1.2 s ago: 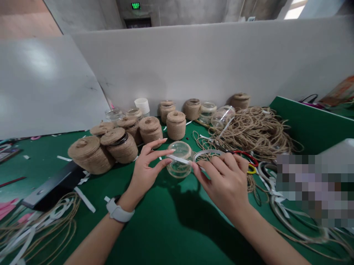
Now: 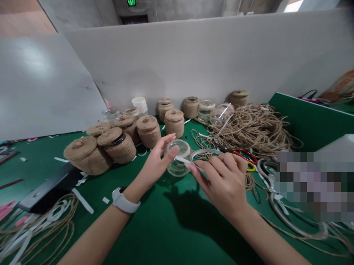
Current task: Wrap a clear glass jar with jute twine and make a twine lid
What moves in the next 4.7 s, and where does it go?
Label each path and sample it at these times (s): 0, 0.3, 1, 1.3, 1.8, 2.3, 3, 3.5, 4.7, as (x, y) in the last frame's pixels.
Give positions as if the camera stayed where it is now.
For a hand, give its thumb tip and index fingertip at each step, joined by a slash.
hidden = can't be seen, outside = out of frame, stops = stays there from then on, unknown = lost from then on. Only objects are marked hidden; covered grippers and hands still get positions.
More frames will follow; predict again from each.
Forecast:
clear glass jar: (178, 158) (180, 158) (182, 159) (182, 159) (181, 159) (181, 159) (183, 159) (186, 162) (185, 155)
thin roll of white tape: (207, 158) (211, 151) (217, 150) (216, 148) (214, 145) (209, 145) (214, 141) (209, 141) (213, 140)
left hand: (178, 146)/(177, 136) (181, 146)/(181, 140) (178, 144)/(181, 141) (177, 144)/(181, 142) (177, 145)/(181, 142) (183, 148)/(182, 139) (187, 155)/(187, 141) (189, 160)/(190, 138) (189, 152)/(182, 140)
right hand: (190, 165)/(197, 168) (195, 159)/(199, 160) (198, 162)/(201, 162) (197, 157)/(201, 156) (197, 154)/(200, 154) (194, 152)/(197, 153) (201, 150)/(209, 156) (200, 150)/(205, 157) (204, 144)/(207, 149)

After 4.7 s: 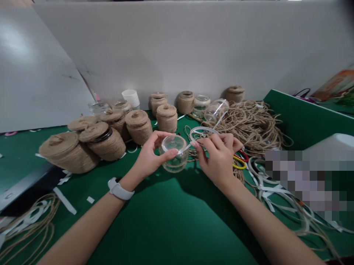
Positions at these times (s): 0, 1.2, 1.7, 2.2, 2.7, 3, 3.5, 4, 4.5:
thin roll of white tape: (205, 138) (197, 146) (207, 139) (202, 142) (199, 149) (202, 140) (201, 142) (199, 144) (196, 149)
left hand: (178, 151)/(172, 138) (180, 149)/(172, 129) (181, 155)/(180, 134) (181, 162)/(184, 131) (179, 151)/(174, 131) (181, 154)/(177, 134) (183, 154)/(180, 134) (180, 153)/(180, 142) (181, 154)/(175, 143)
right hand: (195, 143)/(198, 148) (187, 155)/(191, 162) (196, 143)/(200, 149) (193, 148)/(196, 153) (190, 152)/(193, 158) (192, 147)/(194, 153) (188, 149)/(191, 155) (186, 149)/(190, 159) (185, 147)/(189, 157)

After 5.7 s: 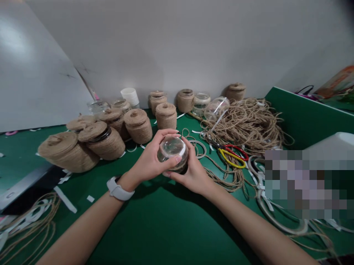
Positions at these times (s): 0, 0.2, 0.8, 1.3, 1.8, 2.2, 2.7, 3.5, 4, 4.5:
clear glass jar: (173, 153) (180, 149) (184, 150) (185, 150) (183, 150) (185, 150) (183, 151) (185, 149) (186, 146) (184, 146)
white tape backing strip: (182, 150) (186, 143) (186, 144) (185, 144) (183, 144) (184, 145) (179, 145) (185, 143) (182, 140) (179, 141)
left hand: (181, 160)/(178, 133) (178, 154)/(172, 124) (174, 155)/(172, 159) (175, 155)/(172, 159) (172, 153)/(169, 159) (175, 155)/(170, 159) (170, 155)/(170, 160) (175, 154)/(170, 156) (171, 154)/(172, 155) (170, 154)/(171, 156)
right hand: (164, 174)/(179, 137) (170, 165)/(185, 135) (176, 164)/(194, 133) (177, 162)/(193, 133) (177, 162)/(192, 134) (177, 163)/(192, 134) (179, 163)/(190, 135) (178, 161)/(194, 134) (188, 155)/(194, 132) (189, 155)/(192, 133)

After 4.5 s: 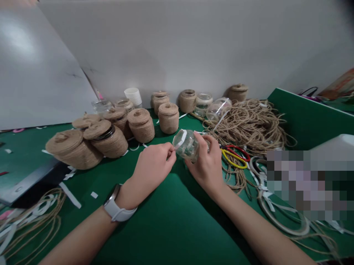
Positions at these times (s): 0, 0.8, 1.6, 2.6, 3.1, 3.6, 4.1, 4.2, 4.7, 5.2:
left hand: (172, 153)/(173, 155) (171, 154)/(171, 159) (171, 154)/(172, 158) (178, 148)/(175, 154) (178, 148)/(175, 154) (177, 148)/(174, 154) (172, 150)/(168, 155) (170, 150)/(168, 156) (173, 149)/(170, 158) (177, 147)/(173, 156)
right hand: (191, 154)/(194, 132) (189, 155)/(193, 132) (189, 157)/(193, 134) (185, 156)/(196, 132) stops

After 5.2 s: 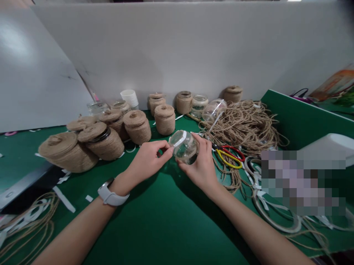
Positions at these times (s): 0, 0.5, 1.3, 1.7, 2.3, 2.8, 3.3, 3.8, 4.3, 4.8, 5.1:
clear glass jar: (183, 146) (183, 147) (181, 147) (180, 147) (183, 147) (185, 145) (182, 147) (166, 161) (184, 145) (188, 142) (188, 143)
white tape backing strip: (180, 141) (180, 141) (177, 141) (176, 141) (178, 142) (181, 141) (177, 144) (154, 140) (165, 156) (183, 151) (181, 150)
left hand: (172, 148)/(169, 157) (167, 150)/(168, 150) (167, 153)/(167, 156) (167, 155)/(166, 158) (163, 151)/(163, 154) (169, 144)/(166, 148) (168, 143)/(164, 151) (139, 115)/(140, 126) (147, 126)/(150, 152) (200, 173)/(191, 188) (185, 160)/(178, 162)
right hand: (181, 158)/(191, 133) (182, 159)/(192, 134) (184, 157)/(188, 135) (184, 158)/(188, 136) (182, 158)/(191, 134) (177, 158)/(193, 134) (174, 161)/(189, 136) (175, 171)/(171, 147) (182, 156)/(191, 131) (179, 154)/(199, 133) (179, 155)/(198, 136)

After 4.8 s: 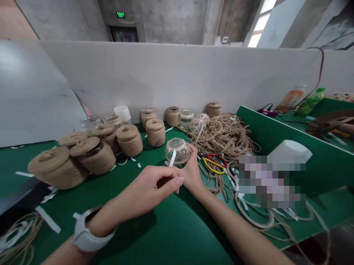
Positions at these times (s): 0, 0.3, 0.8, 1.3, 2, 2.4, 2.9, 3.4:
clear glass jar: (178, 152) (177, 154) (179, 153) (169, 161) (134, 154) (132, 157) (141, 163) (131, 162)
white tape backing strip: (172, 160) (171, 160) (135, 244) (118, 256) stops
loose length of jute twine: (214, 180) (214, 180) (214, 180) (214, 180) (180, 167) (190, 160) (205, 169) (210, 183)
left hand: (184, 178)/(178, 193) (173, 169)/(168, 171) (154, 186)/(140, 195) (172, 175)/(163, 137) (139, 156)/(106, 135) (137, 158)/(108, 139) (147, 167)/(123, 142) (141, 166)/(113, 141)
right hand: (170, 164)/(186, 144) (169, 165)/(185, 147) (169, 163)/(187, 145) (161, 177)/(177, 149) (164, 179)/(166, 163) (189, 157)/(188, 161) (214, 154)/(213, 150) (231, 226)/(229, 216)

